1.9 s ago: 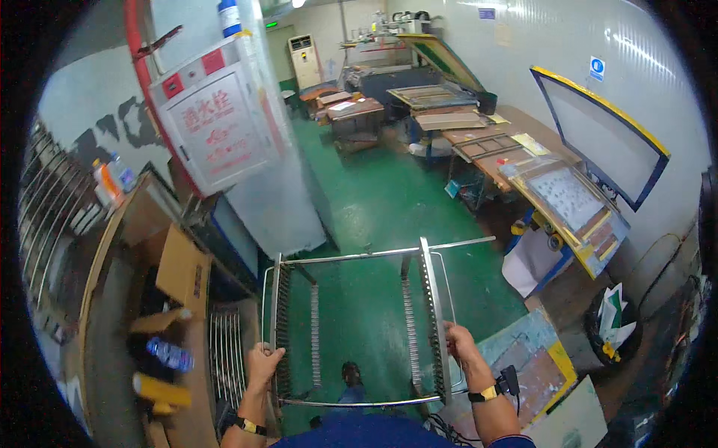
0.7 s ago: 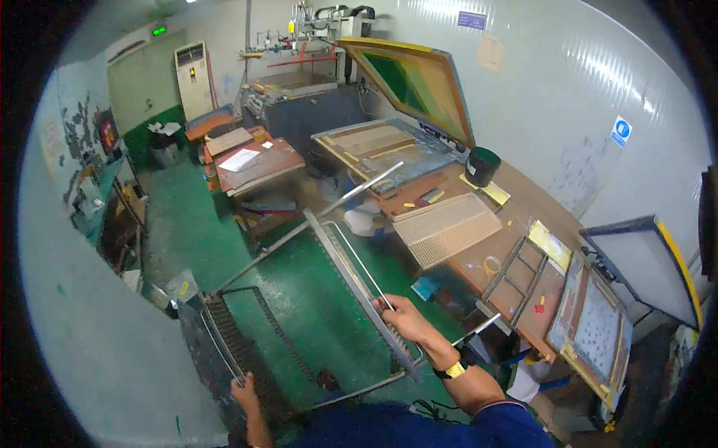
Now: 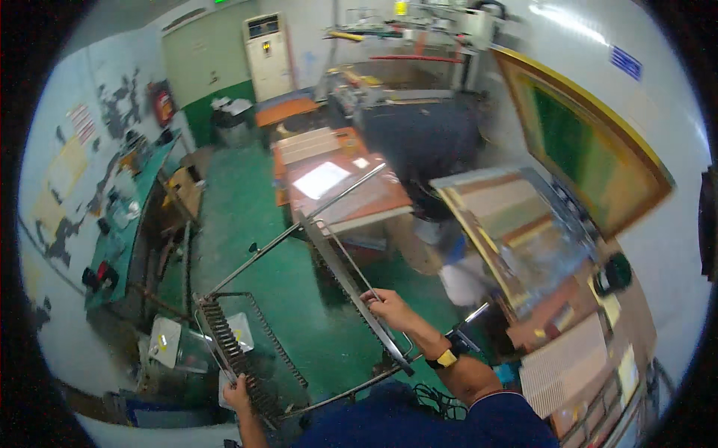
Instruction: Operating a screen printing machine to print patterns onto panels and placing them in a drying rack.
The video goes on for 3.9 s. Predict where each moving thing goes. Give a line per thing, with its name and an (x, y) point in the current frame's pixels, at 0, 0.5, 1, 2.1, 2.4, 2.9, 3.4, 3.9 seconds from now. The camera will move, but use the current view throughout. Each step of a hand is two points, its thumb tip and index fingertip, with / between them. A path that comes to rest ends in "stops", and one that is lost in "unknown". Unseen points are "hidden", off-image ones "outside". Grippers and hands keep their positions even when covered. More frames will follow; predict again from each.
metal drying rack: (297, 330) (231, 256) (203, 201) (226, 124) (241, 112) (270, 105) (279, 107) (281, 104)
left hand: (242, 376)/(238, 382) (200, 309)/(198, 312) (172, 242)/(170, 245) (201, 141)/(199, 143) (218, 126)/(216, 128) (251, 114)/(248, 117) (262, 113)/(258, 116) (277, 97)/(277, 97)
right hand: (369, 308)/(359, 302) (277, 224)/(274, 226) (233, 179)/(232, 182) (247, 116)/(248, 118) (261, 106)/(263, 108) (288, 99)/(293, 99) (285, 111)/(288, 114) (288, 111)/(285, 112)

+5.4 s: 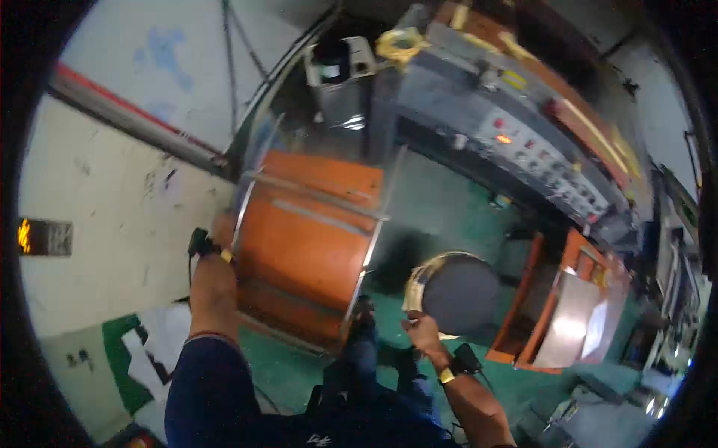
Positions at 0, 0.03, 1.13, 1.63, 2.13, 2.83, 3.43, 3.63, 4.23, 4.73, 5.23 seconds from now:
metal drying rack: (305, 255) (301, 262) (354, 201) stops
black coated panel: (557, 54) (557, 54) (557, 54) (557, 54) (557, 54) (557, 54) hidden hidden hidden (533, 92) (554, 92)
left hand: (232, 218)/(226, 221) (230, 219)/(224, 222) (310, 272)/(310, 279) (443, 269)/(439, 277) (544, 271)/(536, 269) (508, 100)/(510, 101) (468, 10)/(469, 13) (470, 9)/(469, 12) (496, 5)/(494, 7) (507, 7)/(504, 9) (473, 63)/(473, 47)
right hand: (401, 322)/(407, 313) (399, 323)/(406, 313) (445, 296)/(448, 287) (516, 362)/(515, 364) (518, 355)/(515, 360) (591, 335)/(586, 334) (618, 154)/(613, 157) (617, 168)/(611, 171) (621, 181)/(614, 182) (627, 127)/(616, 120) (632, 168)/(623, 146)

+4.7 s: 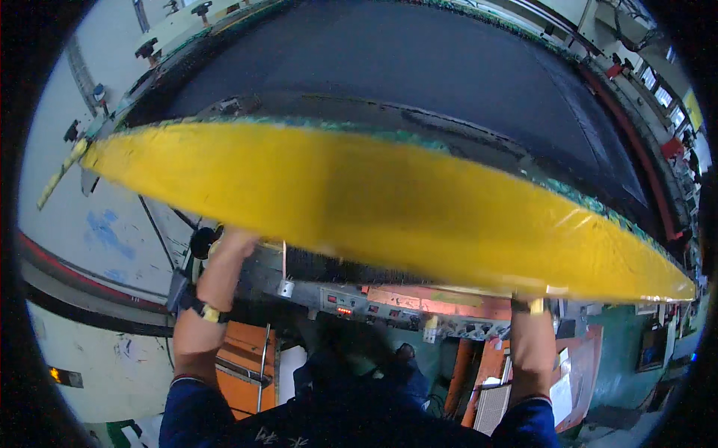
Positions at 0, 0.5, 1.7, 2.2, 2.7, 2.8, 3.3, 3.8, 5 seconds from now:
black coated panel: (353, 272) (367, 279) (410, 179) stops
left hand: (274, 198)/(279, 196) (243, 301)/(244, 278) (327, 178)/(334, 151) (328, 180)/(336, 151) (330, 183)/(337, 151) (331, 182)/(337, 150) (332, 182)/(337, 150) (319, 226)/(316, 197) (323, 227)/(319, 201)
right hand: (530, 239)/(517, 229) (497, 344)/(496, 305) (498, 196)/(499, 189) (497, 195)/(500, 191) (495, 196)/(496, 194) (497, 195)/(503, 193) (493, 200)/(496, 197) (495, 200)/(504, 195) (493, 215)/(504, 203)

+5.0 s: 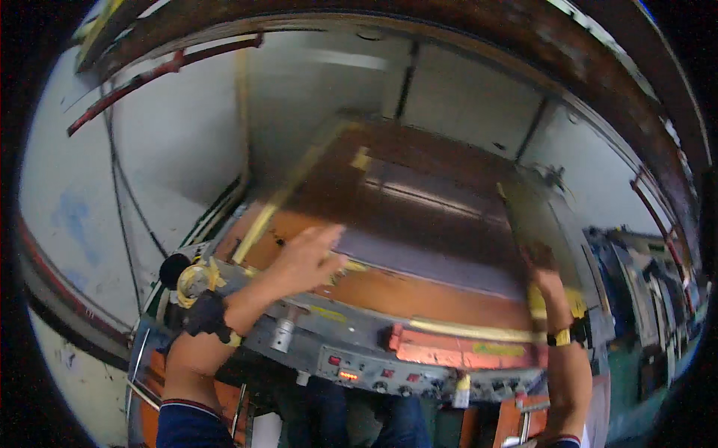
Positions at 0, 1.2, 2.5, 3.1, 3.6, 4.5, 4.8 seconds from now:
copper grid-patterned panel: hidden outside outside outside (538, 428) outside outside
left hand: (343, 262)/(339, 231) outside outside outside outside (314, 421)/(310, 407) (329, 426)/(322, 409)
right hand: (522, 255)/(529, 244) outside outside unknown

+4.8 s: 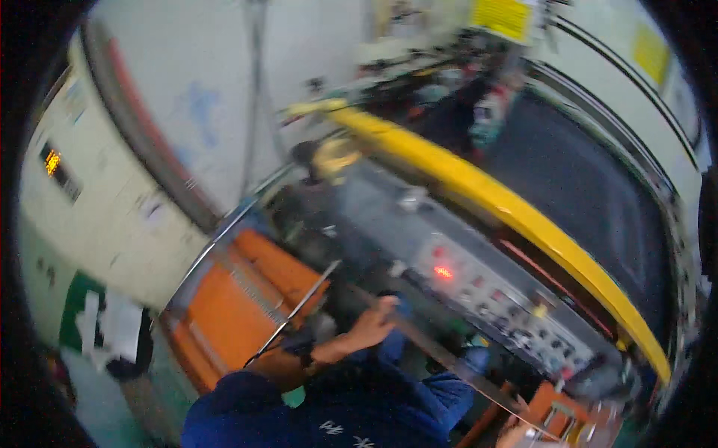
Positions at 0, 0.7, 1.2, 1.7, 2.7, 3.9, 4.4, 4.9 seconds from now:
metal drying rack: (236, 314) (236, 314) (236, 314) (210, 330) (224, 309) (266, 298) stops
copper grid-patterned panel: (449, 358) (417, 348) (446, 345) (436, 333) (430, 351) (463, 315) (454, 309) (481, 326)
left hand: (394, 322)/(395, 303) (344, 318)/(343, 304) (376, 318)/(372, 298) (257, 349)/(252, 339) (250, 334)/(250, 332) (335, 268)/(340, 261) (332, 264)/(348, 262) (382, 285)/(392, 288)
right hand: (517, 389)/(523, 380) (505, 377)/(506, 368) (517, 407)/(525, 395) (547, 381)/(546, 368) (521, 394)/(516, 393) (504, 388)/(507, 383) (502, 386)/(504, 382) (504, 411)/(501, 410)

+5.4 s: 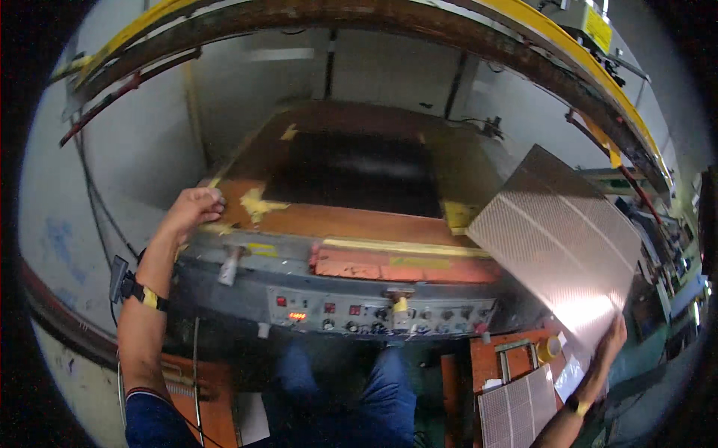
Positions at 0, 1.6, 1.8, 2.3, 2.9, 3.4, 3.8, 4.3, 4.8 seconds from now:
black coated panel: (357, 171) (188, 187) (151, 203) stops
copper grid-patterned panel: (561, 241) (442, 178) (381, 160) (368, 178) (366, 178) (373, 179) (369, 180) stops
left hand: (218, 194)/(225, 196) (103, 237)/(108, 235) (79, 264)/(84, 263) (78, 264)/(82, 262) (77, 262)/(82, 260) (77, 258)/(82, 257) (78, 260)/(83, 259) stops
right hand: (618, 317)/(610, 313) (541, 215)/(533, 219) (475, 178)/(474, 177) (456, 185)/(450, 187) (458, 186)/(455, 191) (464, 186)/(463, 188) (462, 187)/(462, 189) stops

